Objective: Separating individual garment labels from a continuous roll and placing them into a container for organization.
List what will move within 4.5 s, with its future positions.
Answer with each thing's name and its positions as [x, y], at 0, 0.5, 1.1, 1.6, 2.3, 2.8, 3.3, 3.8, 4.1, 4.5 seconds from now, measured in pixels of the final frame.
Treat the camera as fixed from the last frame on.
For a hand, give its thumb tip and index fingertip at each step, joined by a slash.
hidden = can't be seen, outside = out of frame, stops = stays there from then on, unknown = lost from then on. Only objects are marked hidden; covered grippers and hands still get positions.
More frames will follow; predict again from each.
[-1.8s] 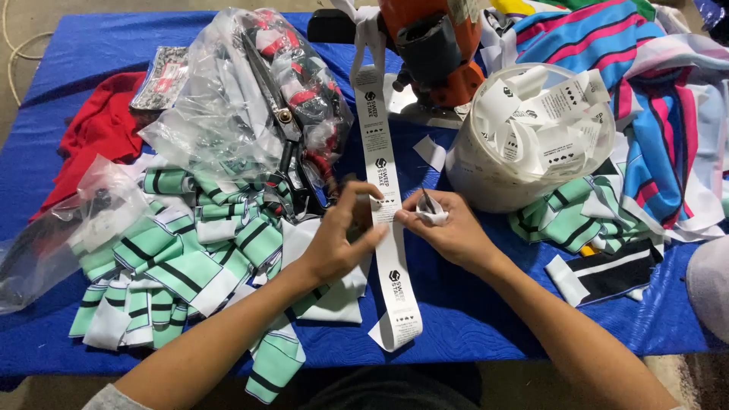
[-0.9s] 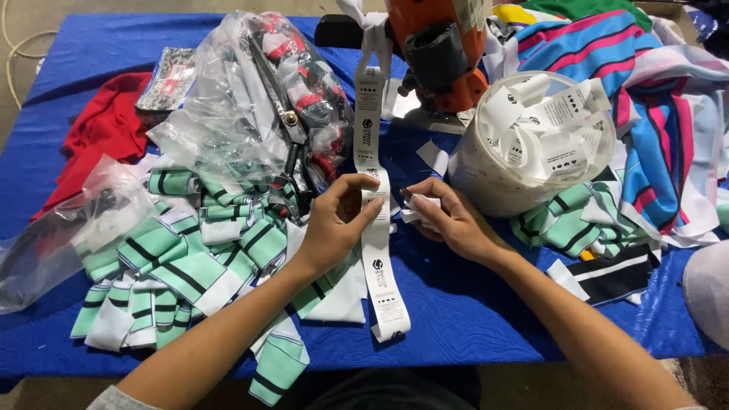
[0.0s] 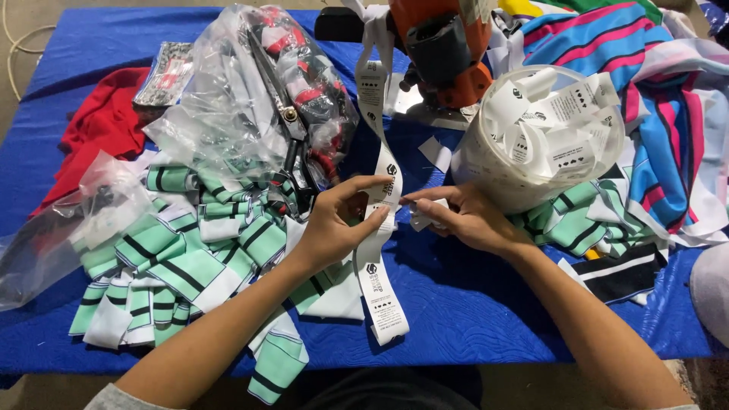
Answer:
long white printed label strip: [384, 196] [390, 202] [392, 203] [392, 203] stops
left hand: [387, 213]/[390, 180] [394, 225]/[401, 188] [395, 228]/[402, 190] stops
right hand: [420, 199]/[401, 198] [412, 218]/[402, 233] [406, 218]/[428, 247] [406, 219]/[430, 248] [407, 219]/[423, 245] [408, 216]/[407, 236] [403, 217]/[418, 241] [407, 213]/[418, 241] [403, 213]/[424, 241] [402, 215]/[427, 241]

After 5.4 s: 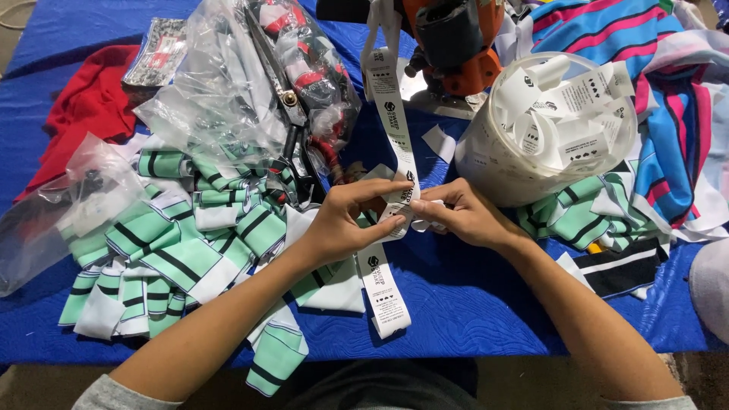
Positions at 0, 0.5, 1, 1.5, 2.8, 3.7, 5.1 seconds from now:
long white printed label strip: [402, 191] [403, 191] [403, 191] [403, 192] [405, 178] [383, 121] [384, 108]
cut white garment label: hidden hidden hidden hidden hidden [392, 232] [428, 197]
left hand: [402, 222]/[410, 180] [403, 223]/[411, 181] [403, 223]/[410, 182] [402, 224]/[411, 183] [404, 221]/[409, 173] [403, 215]/[405, 193] [430, 209]/[431, 199]
right hand: [408, 204]/[428, 232] [409, 204]/[431, 232] [408, 204]/[432, 232] [406, 207]/[432, 235] [406, 203]/[403, 223] [420, 184]/[419, 183] [466, 194]/[470, 195]

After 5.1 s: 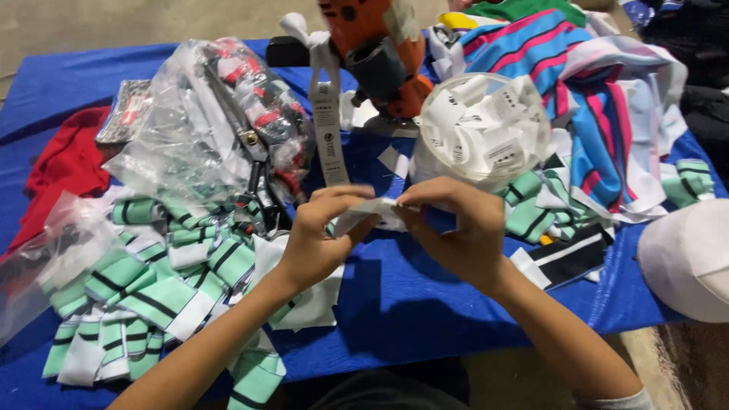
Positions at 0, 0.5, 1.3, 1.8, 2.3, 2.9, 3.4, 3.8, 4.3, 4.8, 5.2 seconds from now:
long white printed label strip: [329, 142] [329, 142] [329, 142] [329, 142] [327, 144] [340, 159] [339, 183] [329, 173] [335, 175] [336, 186] [331, 187]
thread snips wrapped in white cloth: [391, 223] [391, 223] [391, 223] [391, 223] [372, 216] [398, 205] [386, 229] [401, 218] [395, 217] [396, 222] [397, 224]
cut white garment label: [374, 210] [517, 104] [488, 116] [469, 120] [449, 130] stops
left hand: [378, 220]/[376, 211] [472, 114]/[489, 105] [500, 184]/[468, 155] [468, 179]/[457, 147] [344, 224]/[345, 204] [358, 239]/[361, 239] [334, 207]/[324, 182] [338, 208]/[332, 191] [337, 224]/[332, 194] [344, 244]/[350, 218] [332, 226]/[330, 208]
right hand: [396, 203]/[397, 203] [541, 129]/[549, 119] [494, 121]/[495, 105] [478, 130]/[485, 150] [371, 233]/[375, 207] [357, 198]/[372, 220] [347, 243]/[360, 251] [390, 199]/[367, 193] [381, 196]/[362, 206] [385, 204]/[364, 208] [383, 207]/[369, 206]

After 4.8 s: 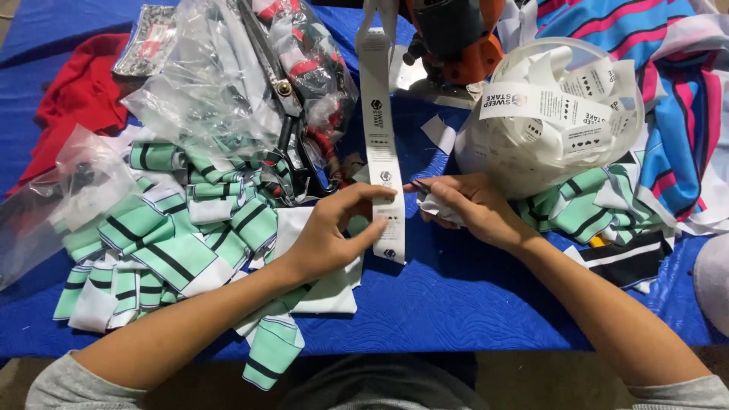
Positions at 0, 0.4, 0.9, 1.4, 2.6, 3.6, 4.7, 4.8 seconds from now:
thread snips wrapped in white cloth: [435, 202] [435, 203] [428, 213] [422, 221] stops
left hand: [385, 221]/[396, 193] [372, 199]/[372, 179] [380, 208]/[392, 181] [384, 223]/[399, 192] [385, 230]/[402, 199] stops
right hand: [437, 181]/[408, 183] [432, 184]/[415, 181] [418, 203]/[409, 194] [408, 218]/[390, 216] [408, 219]/[405, 240] [406, 221]/[404, 239] [398, 223]/[424, 249] [398, 223]/[424, 249]

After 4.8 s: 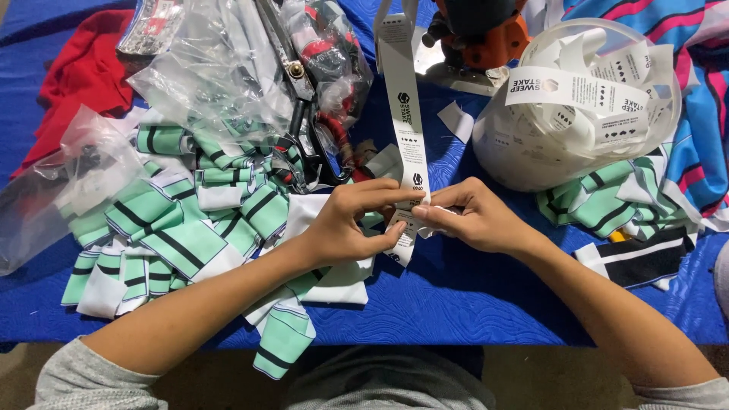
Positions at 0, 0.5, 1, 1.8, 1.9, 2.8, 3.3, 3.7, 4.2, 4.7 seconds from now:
long white printed label strip: [411, 146] [405, 148] [392, 116] [408, 106] [408, 107] [403, 136] [402, 146] [392, 139] [399, 145] [402, 156]
thread snips wrapped in white cloth: [433, 216] [434, 213] [434, 205] [433, 192] [433, 192] [433, 192] [433, 192] [433, 192] [455, 178] [444, 207]
cut white garment label: hidden hidden [410, 207] [558, 94] [557, 92] [544, 84] stops
left hand: [405, 225]/[422, 194] [403, 216]/[418, 180] [394, 195]/[404, 162] [408, 203]/[415, 181] [408, 203]/[412, 175] [409, 240]/[405, 165] [395, 193]/[390, 147] [394, 197]/[395, 170] [403, 224]/[411, 211] [390, 183]/[386, 159]
right hand: [414, 215]/[441, 243] [418, 206]/[417, 228] [412, 210]/[406, 199] [628, 111]/[588, 110] [605, 120]/[572, 116] [513, 187]/[485, 217] [414, 218]/[416, 230] [413, 213]/[415, 203] [427, 186]/[426, 183] [415, 229]/[426, 232]

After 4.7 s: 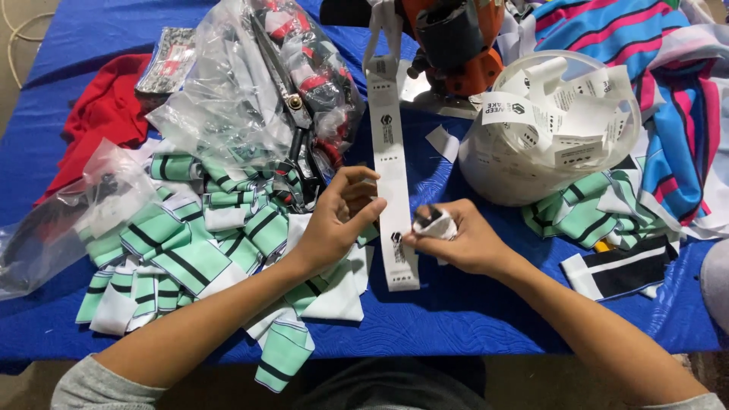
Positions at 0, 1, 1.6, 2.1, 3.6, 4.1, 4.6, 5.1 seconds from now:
long white printed label strip: [392, 177] [390, 192] [376, 197] [383, 207] [391, 208] stops
thread snips wrapped in white cloth: [435, 223] [431, 217] [472, 296] [440, 203] [429, 229] stops
left hand: [381, 201]/[377, 179] [390, 216]/[391, 189] [367, 188]/[368, 176] [380, 200]/[382, 187] [398, 233]/[408, 208] stops
right hand: [407, 244]/[417, 246] [405, 230]/[408, 230] [470, 337]/[455, 336] [417, 206]/[410, 204] [419, 223]/[397, 212] [414, 229]/[396, 223] [413, 231]/[396, 229] [410, 230]/[395, 231]

